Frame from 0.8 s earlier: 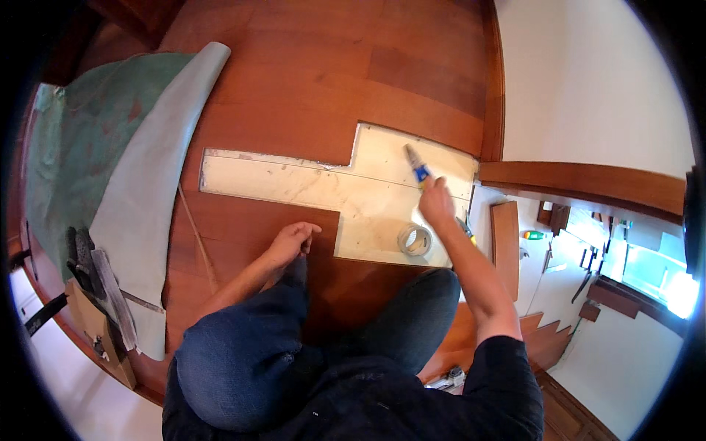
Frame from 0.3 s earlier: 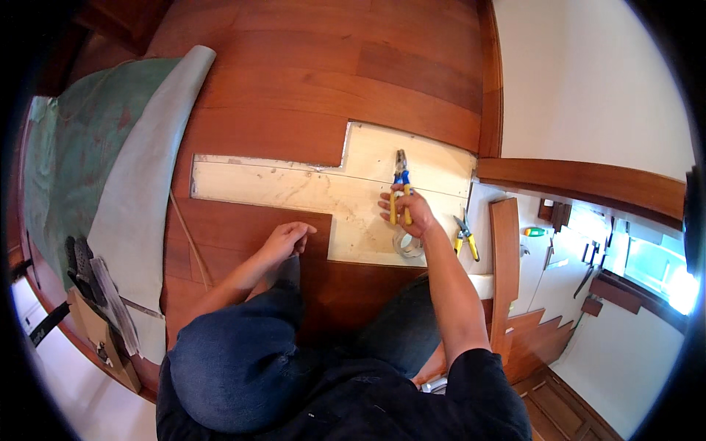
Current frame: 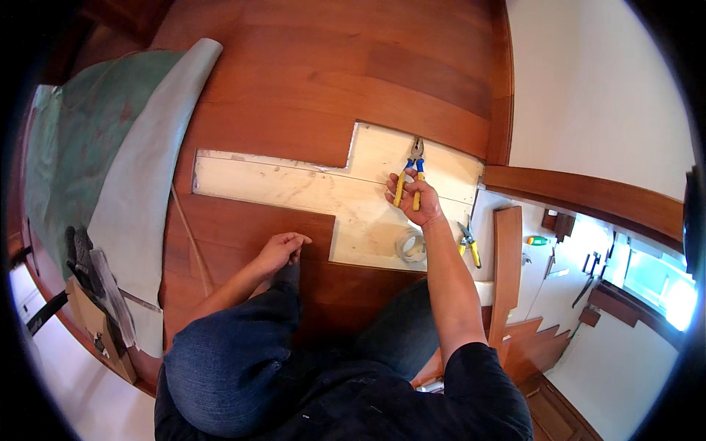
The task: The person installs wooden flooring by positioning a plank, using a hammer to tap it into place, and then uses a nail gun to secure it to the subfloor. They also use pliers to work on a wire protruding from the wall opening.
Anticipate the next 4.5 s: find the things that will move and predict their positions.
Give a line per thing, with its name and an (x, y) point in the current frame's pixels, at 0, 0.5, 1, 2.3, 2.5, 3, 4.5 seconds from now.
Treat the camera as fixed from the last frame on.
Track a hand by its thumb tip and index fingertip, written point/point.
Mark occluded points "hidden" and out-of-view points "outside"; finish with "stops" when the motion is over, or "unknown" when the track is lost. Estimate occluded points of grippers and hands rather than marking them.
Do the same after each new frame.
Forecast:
blue and yellow handled pliers: (414, 168) (423, 167) (330, 253) (479, 182) (478, 183) (480, 187) (394, 206)
left hand: (302, 236)/(310, 243) (304, 235)/(312, 240) (307, 220)/(317, 228) (295, 238)/(299, 249) (296, 238)/(300, 248) (301, 237)/(304, 248) (287, 246)/(299, 244)
right hand: (408, 186)/(408, 172) (421, 184)/(428, 177) (350, 260)/(350, 251) (460, 194)/(462, 189) (461, 192)/(461, 192) (467, 203)/(473, 200) (413, 222)/(420, 207)

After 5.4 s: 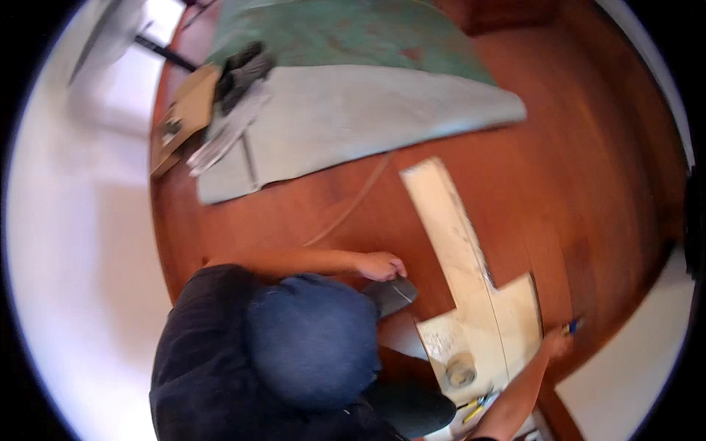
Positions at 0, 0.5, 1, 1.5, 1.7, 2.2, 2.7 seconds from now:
left hand: (395, 275)/(402, 277) (434, 281)/(443, 283) (416, 268)/(422, 268) (488, 170)/(486, 177) (605, 278)/(594, 282) outside outside
right hand: (563, 325)/(570, 334) (479, 407)/(491, 409) (404, 427)/(408, 432) (331, 422)/(332, 431) (336, 421)/(336, 431) (340, 421)/(339, 430) (337, 429)/(339, 440)

